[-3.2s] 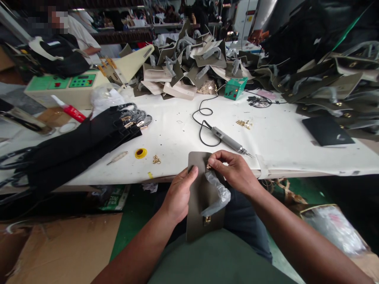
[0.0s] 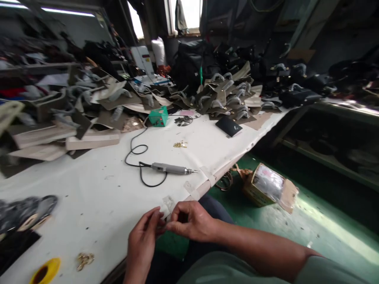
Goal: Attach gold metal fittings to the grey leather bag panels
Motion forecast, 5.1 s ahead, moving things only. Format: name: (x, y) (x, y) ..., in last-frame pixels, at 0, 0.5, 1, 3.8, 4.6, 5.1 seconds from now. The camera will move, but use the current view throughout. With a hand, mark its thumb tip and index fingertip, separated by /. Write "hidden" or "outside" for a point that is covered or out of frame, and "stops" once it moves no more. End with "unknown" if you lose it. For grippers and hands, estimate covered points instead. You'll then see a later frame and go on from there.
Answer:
left hand: (158, 213)/(158, 209) (145, 215)/(148, 212) (147, 214)/(149, 213) (150, 216)/(153, 217) (147, 219)/(153, 218) (154, 247)/(159, 243)
right hand: (165, 232)/(174, 228) (177, 158)/(177, 160) (184, 148)/(184, 149) (184, 150)/(186, 153) (191, 149)/(196, 150) (107, 249)/(118, 241)

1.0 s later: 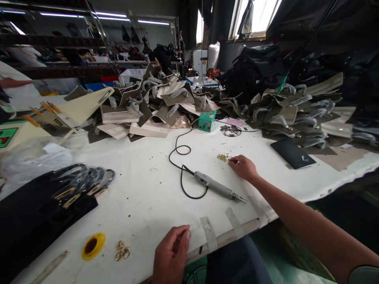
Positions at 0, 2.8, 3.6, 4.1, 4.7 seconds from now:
left hand: (190, 232)/(189, 228) (188, 230)/(189, 232) (187, 235)/(191, 235) outside/(200, 281) outside
right hand: (231, 162)/(230, 162) (229, 164)/(230, 167) (244, 167)/(246, 170) (153, 260)/(160, 250) (119, 255)/(117, 255)

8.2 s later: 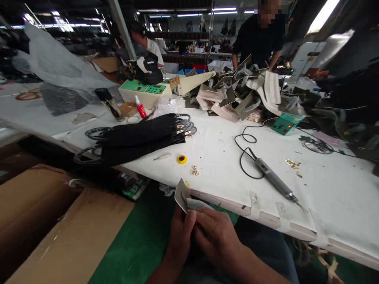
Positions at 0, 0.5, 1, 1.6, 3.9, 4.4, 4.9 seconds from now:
grey leather bag panel with wrapped handle: (186, 207) (182, 211) (183, 203) (194, 208) (243, 221) (238, 207) (235, 198)
small gold metal fitting: hidden hidden (193, 168) (198, 188) hidden hidden hidden
left hand: (191, 208)/(189, 193) (174, 198)/(174, 194) (176, 191)/(176, 190) (190, 195)/(191, 193) (234, 211)/(224, 198) unknown
right hand: (195, 227)/(183, 223) (198, 168)/(192, 167) (196, 169)/(192, 170) (202, 191)/(201, 191) unknown

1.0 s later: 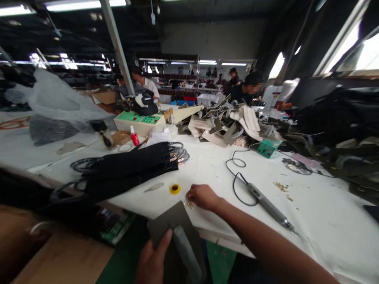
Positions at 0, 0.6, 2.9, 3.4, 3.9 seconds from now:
grey leather bag panel with wrapped handle: (179, 246) (192, 251) (245, 263) (239, 245) (235, 233)
small gold metal fitting: (188, 200) (196, 225) hidden hidden hidden
left hand: (171, 231)/(171, 228) (187, 233)/(188, 231) (234, 251)/(223, 235) unknown
right hand: (191, 200)/(188, 202) (200, 228)/(199, 229) unknown

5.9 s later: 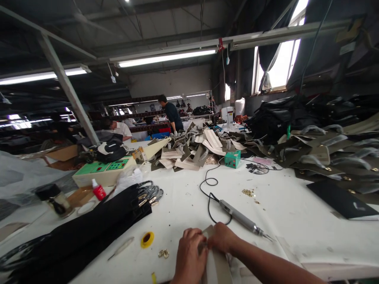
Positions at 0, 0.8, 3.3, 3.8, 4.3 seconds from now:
grey leather bag panel with wrapped handle: (216, 264) (217, 273) (210, 249) (215, 245) outside
left hand: (202, 249)/(207, 243) (209, 244)/(207, 236) (206, 247)/(206, 240) (219, 262)/(213, 247) (212, 253)/(211, 243)
right hand: (210, 246)/(209, 242) (208, 241)/(215, 241) (271, 208)/(266, 205) unknown

